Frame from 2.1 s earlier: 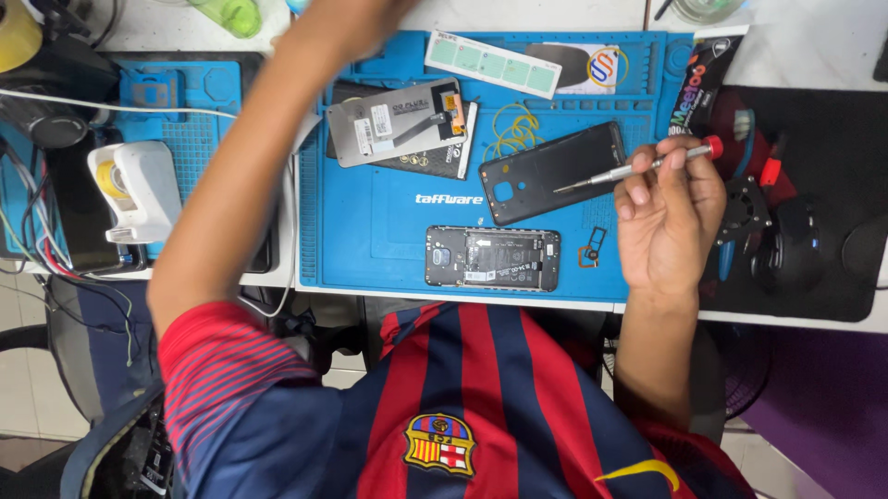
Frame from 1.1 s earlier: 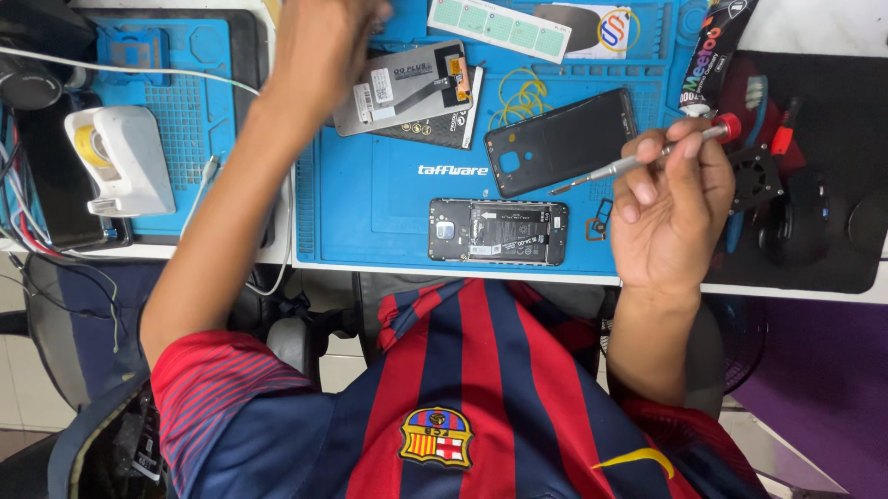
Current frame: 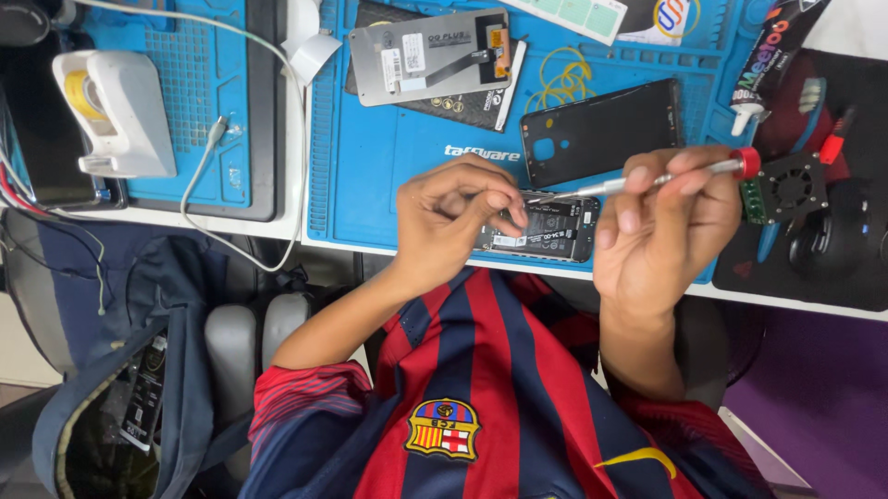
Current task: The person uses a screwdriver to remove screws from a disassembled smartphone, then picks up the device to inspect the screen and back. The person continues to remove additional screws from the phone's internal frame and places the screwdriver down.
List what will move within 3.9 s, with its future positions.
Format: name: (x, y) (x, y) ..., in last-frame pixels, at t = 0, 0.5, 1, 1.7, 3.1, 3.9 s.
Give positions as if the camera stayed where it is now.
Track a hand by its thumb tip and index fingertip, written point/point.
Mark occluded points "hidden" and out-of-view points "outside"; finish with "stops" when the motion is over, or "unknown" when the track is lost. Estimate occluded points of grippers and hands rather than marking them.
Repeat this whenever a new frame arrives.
silver screwdriver with red cap: (644, 180) (621, 189) (611, 189) (585, 181) (529, 168) (477, 192)
left hand: (505, 190)/(515, 193) (494, 205)/(510, 210) (489, 208)/(506, 216) (495, 198)/(506, 206) (435, 163)/(437, 162) (437, 161)/(438, 160)
right hand: (690, 177)/(668, 174) (658, 187)/(640, 182) (645, 188)/(630, 181) (573, 174)/(591, 151) (505, 172)/(527, 155) (458, 202)/(477, 164)

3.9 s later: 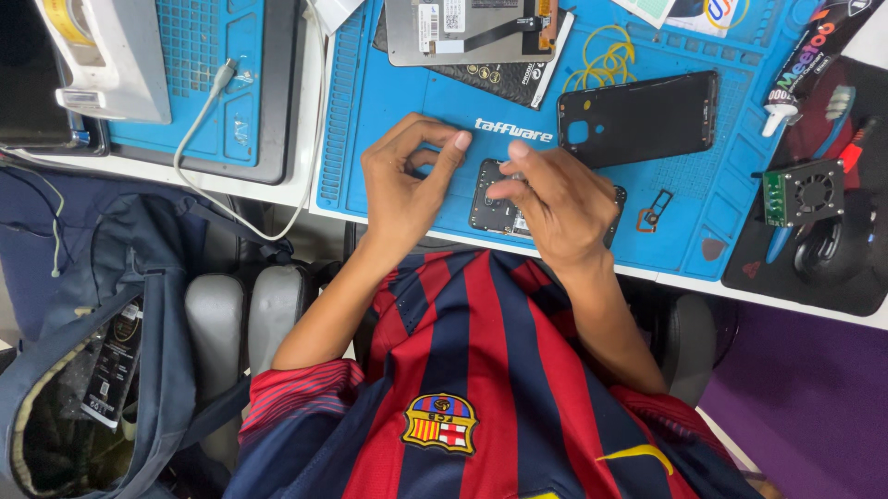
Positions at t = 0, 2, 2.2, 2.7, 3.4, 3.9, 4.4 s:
silver screwdriver with red cap: (513, 171) hidden hidden hidden (604, 215) (729, 173) (791, 158)
right hand: (487, 181)/(521, 140) (512, 185)/(503, 163) (508, 184)/(501, 163) (510, 188)/(494, 169) (534, 183)/(534, 155) (720, 149)/(768, 113) (721, 138)/(846, 115)

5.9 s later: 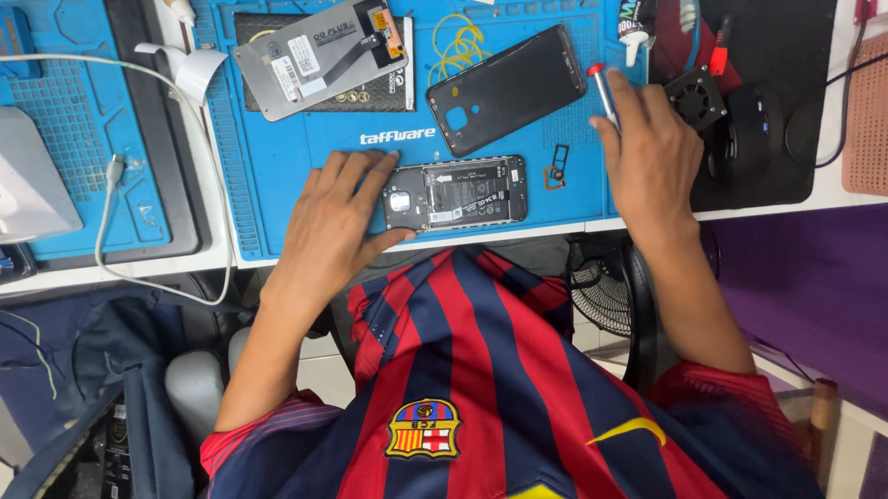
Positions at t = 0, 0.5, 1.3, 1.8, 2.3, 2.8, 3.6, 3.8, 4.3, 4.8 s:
silver screwdriver with red cap: (608, 108) (578, 105) (578, 105) (578, 105) (578, 105) (573, 112) (441, 127) (438, 129) (404, 161) (428, 147)
small fingerprint sensor with orange flex cable: (554, 177) (550, 178) (594, 174) (506, 135) stops
left hand: (409, 239)/(392, 152) (406, 241)/(394, 152) (415, 242)/(411, 164) (431, 239)/(423, 159) (435, 241)/(428, 159) (446, 239)/(428, 152) (445, 246)/(443, 173) (446, 245)/(444, 173) (442, 247)/(443, 173) (441, 241)/(422, 134)
right hand: (592, 124)/(612, 73) (558, 179)/(549, 167) (582, 161)/(579, 157) (510, 126)/(507, 113) (600, 111)/(623, 89) (584, 125)/(600, 82) (480, 144)/(496, 82) (478, 147)/(491, 89) (455, 178)/(460, 153) (464, 157)/(449, 139)

